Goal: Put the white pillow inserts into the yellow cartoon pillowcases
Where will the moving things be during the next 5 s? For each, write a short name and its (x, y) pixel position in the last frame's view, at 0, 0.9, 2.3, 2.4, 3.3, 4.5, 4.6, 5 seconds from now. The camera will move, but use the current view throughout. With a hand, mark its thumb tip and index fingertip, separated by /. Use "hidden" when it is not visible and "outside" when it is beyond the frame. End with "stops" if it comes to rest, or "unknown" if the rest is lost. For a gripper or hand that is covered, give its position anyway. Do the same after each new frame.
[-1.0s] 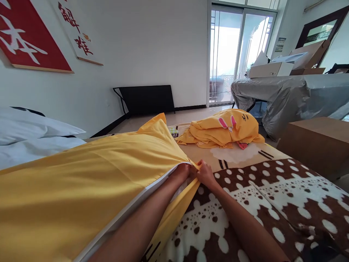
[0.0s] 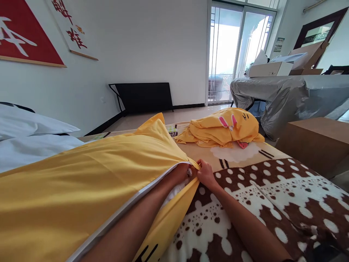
yellow cartoon pillowcase with white pillow insert: (98, 188) (106, 184) (102, 185) (102, 186) (103, 185) (105, 187) stops
right hand: (197, 171)/(196, 168) (196, 164)/(196, 164) (197, 168)/(195, 166) (197, 167)/(195, 166) (195, 165)/(193, 165) stops

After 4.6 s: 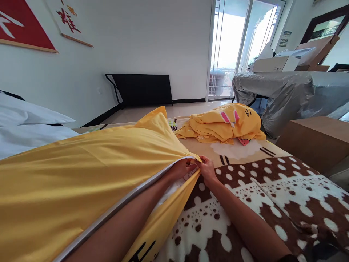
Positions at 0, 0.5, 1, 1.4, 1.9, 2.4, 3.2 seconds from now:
yellow cartoon pillowcase with white pillow insert: (101, 180) (101, 179) (100, 181) (102, 180) (102, 178) (97, 180) (138, 164)
left hand: (197, 166)/(196, 166) (195, 165)/(198, 164) (193, 164)/(196, 165) (194, 166)/(198, 166) (193, 164)/(195, 165) (194, 166)/(195, 167) (191, 79)/(182, 84)
right hand: (194, 159)/(194, 160) (194, 160)/(193, 159) (191, 161)/(190, 163) (191, 163)/(189, 164) (191, 163)/(191, 167) (192, 163)/(190, 166) (200, 159)/(198, 159)

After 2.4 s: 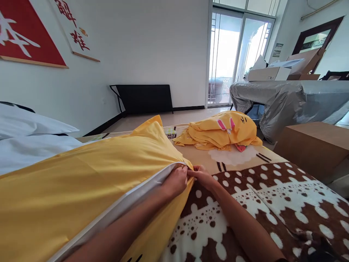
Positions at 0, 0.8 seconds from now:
yellow cartoon pillowcase with white pillow insert: (98, 188) (135, 172)
left hand: (190, 173)/(192, 174) (183, 96)/(177, 100)
right hand: (189, 170)/(187, 173) (195, 167)/(194, 166)

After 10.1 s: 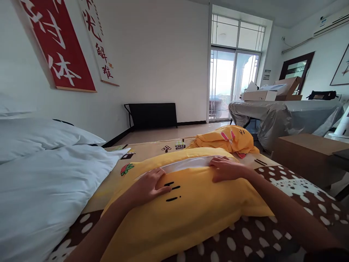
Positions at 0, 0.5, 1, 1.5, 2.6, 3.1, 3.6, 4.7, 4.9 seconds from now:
yellow cartoon pillowcase with white pillow insert: (183, 196) (184, 192) (177, 183) (174, 152) (177, 158) (179, 158) (182, 155) (178, 154) (178, 155)
left hand: (171, 187)/(167, 182) (169, 168)/(166, 174) (146, 156)/(134, 162) (147, 159)/(144, 165) (160, 174)/(154, 185) unknown
right hand: (214, 181)/(209, 170) (211, 161)/(213, 163) (213, 145)/(217, 145) (219, 146)/(220, 149) (229, 154)/(235, 157) (230, 162)/(229, 163) (232, 161)/(232, 163) (232, 162)/(231, 161) (234, 164)/(232, 165)

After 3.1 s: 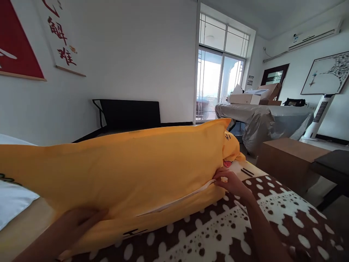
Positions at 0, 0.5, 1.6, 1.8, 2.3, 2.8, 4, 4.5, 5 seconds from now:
yellow cartoon pillowcase with white pillow insert: (142, 182) (145, 179) (142, 175) (142, 176) (142, 176) (141, 178) (141, 176) (138, 174) (139, 173)
right hand: (214, 184)/(214, 183) (218, 182)/(217, 184) (218, 182)/(216, 181) (219, 185)/(218, 186) (218, 187)/(217, 186) (217, 189)/(217, 187) (220, 186)/(220, 185) (207, 186)/(204, 184) (202, 186)/(200, 183)

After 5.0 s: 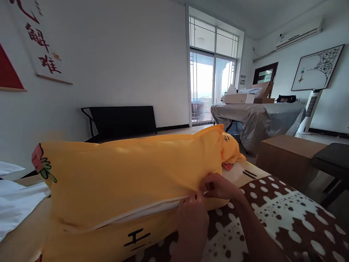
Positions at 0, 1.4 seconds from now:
left hand: (194, 204)/(200, 203) (191, 213)/(196, 217)
right hand: (205, 198)/(203, 195) (206, 202)/(202, 202)

